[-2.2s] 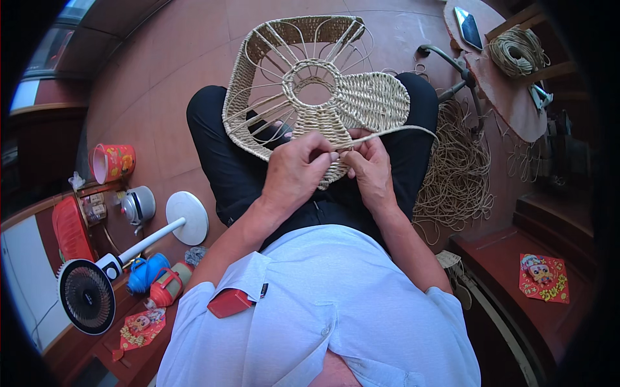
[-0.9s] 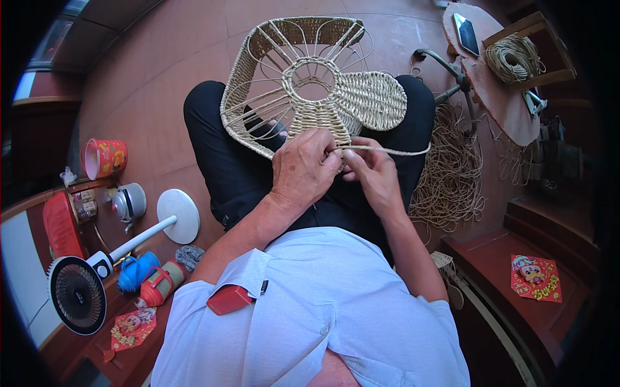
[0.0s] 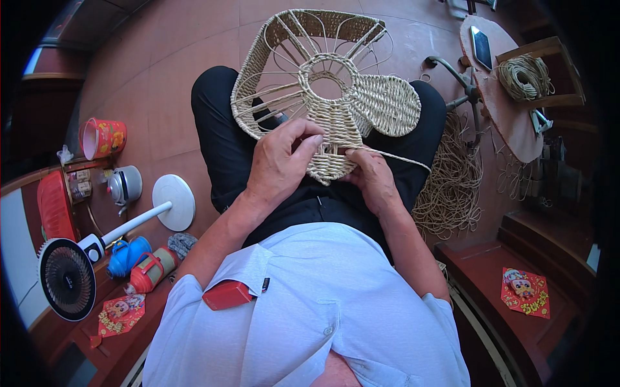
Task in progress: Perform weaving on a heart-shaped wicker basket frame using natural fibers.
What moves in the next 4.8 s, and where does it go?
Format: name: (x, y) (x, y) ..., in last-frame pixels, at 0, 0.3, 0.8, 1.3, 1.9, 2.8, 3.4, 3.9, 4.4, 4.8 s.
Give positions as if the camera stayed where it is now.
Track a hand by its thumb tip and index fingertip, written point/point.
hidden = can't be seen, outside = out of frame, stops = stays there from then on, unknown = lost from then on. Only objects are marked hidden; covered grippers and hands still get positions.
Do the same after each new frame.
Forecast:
twisted fiber weaving strand: (387, 155) (388, 153) (388, 152) (381, 156) (270, 128) (262, 99) (288, 124) (368, 156) (276, 144) (281, 140)
left hand: (318, 139)/(319, 135) (319, 149)/(320, 143) (326, 152)/(321, 148) (324, 148)/(321, 144) (233, 119)/(236, 114) (259, 131)/(245, 129) (299, 144)/(288, 143) (299, 148)/(296, 139) (287, 144)/(280, 142) (279, 146)/(283, 138)
right hand: (350, 149)/(338, 148) (350, 151)/(339, 143) (348, 153)/(342, 151) (349, 151)/(353, 144) (320, 165)/(315, 147) (304, 175)/(310, 150) (306, 174)/(311, 157) (313, 173)/(320, 153) (317, 170)/(321, 156) (312, 171)/(320, 153)

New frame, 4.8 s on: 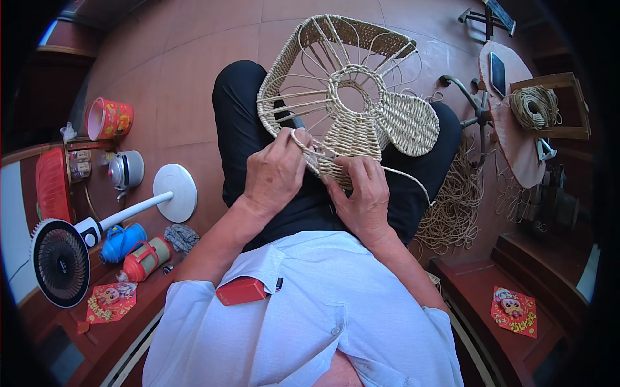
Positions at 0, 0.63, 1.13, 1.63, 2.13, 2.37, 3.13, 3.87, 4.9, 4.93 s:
twisted fiber weaving strand: (302, 146) (289, 170) (169, 155) (276, 128) (273, 127) (273, 130) (273, 129) (274, 195) (385, 116) (380, 113)
left hand: (299, 152)/(305, 144) (252, 174)/(254, 168) (65, 134)/(72, 118) (317, 171)/(327, 157) (308, 167)/(321, 156) (306, 152)/(317, 134) (314, 164)/(321, 144) (222, 227)/(245, 200) (322, 174)/(332, 161) (322, 174)/(332, 160)
right hand: (329, 180)/(339, 163) (323, 178)/(318, 160) (305, 167)/(316, 163) (338, 152)/(349, 154) (343, 153)/(351, 151) (339, 161)/(344, 156) (336, 160)/(343, 154) (309, 175)/(313, 161) (378, 121)/(372, 126) (372, 120)/(366, 121)

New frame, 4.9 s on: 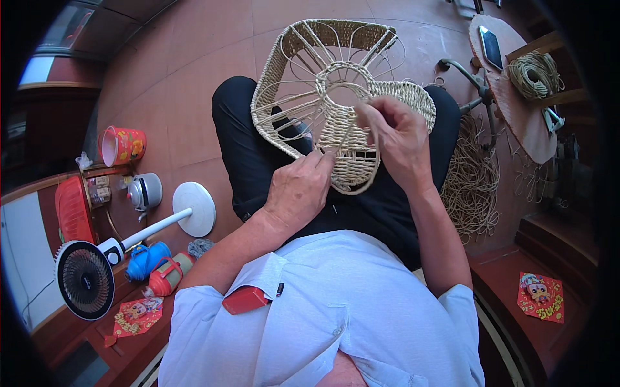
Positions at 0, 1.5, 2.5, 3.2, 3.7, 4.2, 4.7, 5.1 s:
twisted fiber weaving strand: (369, 104) (350, 199) (356, 207) (351, 201) (355, 206) (360, 210) stops
left hand: (324, 173)/(332, 158) (344, 158)/(344, 150) (370, 162)/(384, 152) (350, 163)/(359, 154) (351, 167)/(363, 155) (364, 167)/(367, 158) (363, 169)/(361, 162) (366, 168)/(369, 159)
right hand: (362, 112)/(357, 115) (348, 164)/(351, 134) (349, 165)/(361, 138) (359, 155)/(363, 141) (365, 160)/(369, 141) (372, 161)/(372, 141) (369, 162)/(376, 139) (372, 166)/(378, 141)

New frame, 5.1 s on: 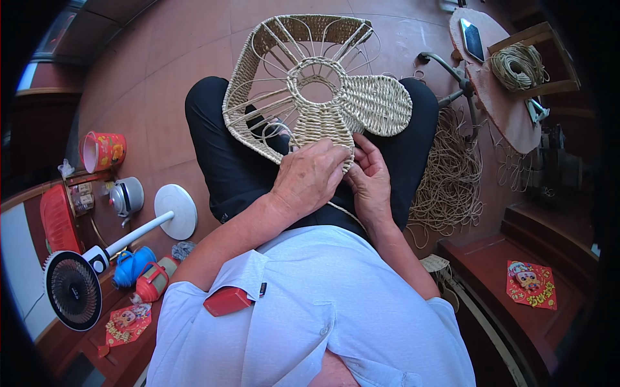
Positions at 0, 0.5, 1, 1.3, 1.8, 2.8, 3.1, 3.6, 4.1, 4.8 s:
twisted fiber weaving strand: (339, 207) (335, 207) (391, 153) (422, 159) (446, 145) (391, 101) (379, 159) (464, 138) (385, 127) (386, 132)
left hand: (341, 165)/(344, 155) (313, 152)/(318, 147) (338, 161)/(335, 154) (359, 161)/(357, 152) (335, 143)/(324, 145) (334, 152)/(328, 148) (342, 143)/(339, 139) (360, 142)/(351, 142) (329, 150)/(317, 151) (317, 138)/(315, 133)
right hand: (347, 161)/(354, 136) (364, 152)/(364, 145) (444, 138)/(444, 145) (484, 153)/(486, 157) (453, 159)/(451, 148) (345, 149)/(347, 134) (386, 149)/(383, 139) (514, 141)/(514, 139) (347, 147)/(351, 135) (345, 148)/(339, 136)

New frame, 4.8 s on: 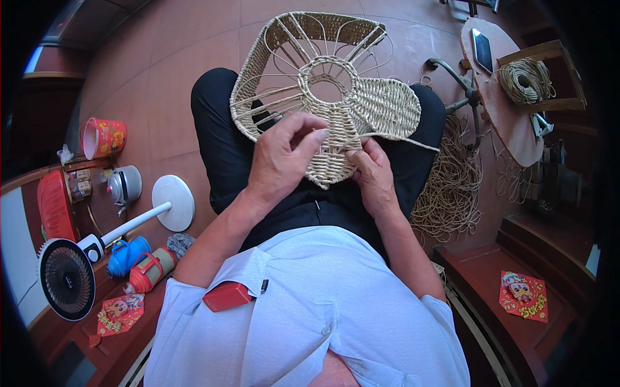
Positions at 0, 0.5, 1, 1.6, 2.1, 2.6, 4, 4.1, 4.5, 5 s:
twisted fiber weaving strand: (392, 136) (389, 150) (389, 151) (389, 150) (395, 154) (388, 154) (227, 61) (236, 54) (276, 49) (277, 80)
left hand: (324, 138)/(323, 133) (318, 154)/(316, 149) (324, 155)/(321, 152) (323, 154)/(322, 149) (329, 154)/(324, 150) (325, 153)/(314, 149) (211, 30)/(248, 44) (224, 25)/(265, 39) (286, 140)/(279, 131) (298, 148)/(294, 144)
right hand: (351, 150)/(345, 137) (349, 153)/(336, 149) (348, 153)/(335, 152) (343, 154)/(334, 135) (345, 158)/(340, 134) (345, 155)/(352, 136) (304, 180)/(308, 149) (303, 180)/(307, 148) (300, 176)/(308, 151) (307, 177)/(308, 153)

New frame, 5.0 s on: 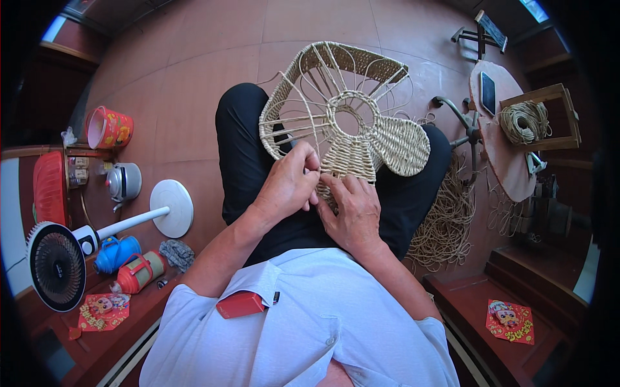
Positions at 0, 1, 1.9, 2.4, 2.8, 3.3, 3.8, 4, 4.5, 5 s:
twisted fiber weaving strand: (306, 104) (312, 80) (268, 171) (308, 140) (372, 138) (349, 121) (327, 129) (342, 124) (253, 172) (201, 136)
left hand: (317, 172)/(313, 168) (313, 169)/(318, 164) (244, 156)/(247, 154) (258, 127)/(261, 113) (311, 187)/(324, 173) (307, 176)/(322, 159) (309, 178)/(322, 153) (309, 175)/(325, 145) (198, 165)/(221, 162) (101, 103)/(133, 85)
right hand: (322, 201)/(326, 178) (331, 191)/(337, 181) (324, 193)/(329, 178) (325, 173)/(331, 168) (340, 168)/(349, 171) (340, 177)/(346, 175) (334, 179)/(336, 172) (331, 180)/(336, 177) (332, 178)/(336, 173) (358, 180)/(364, 165)

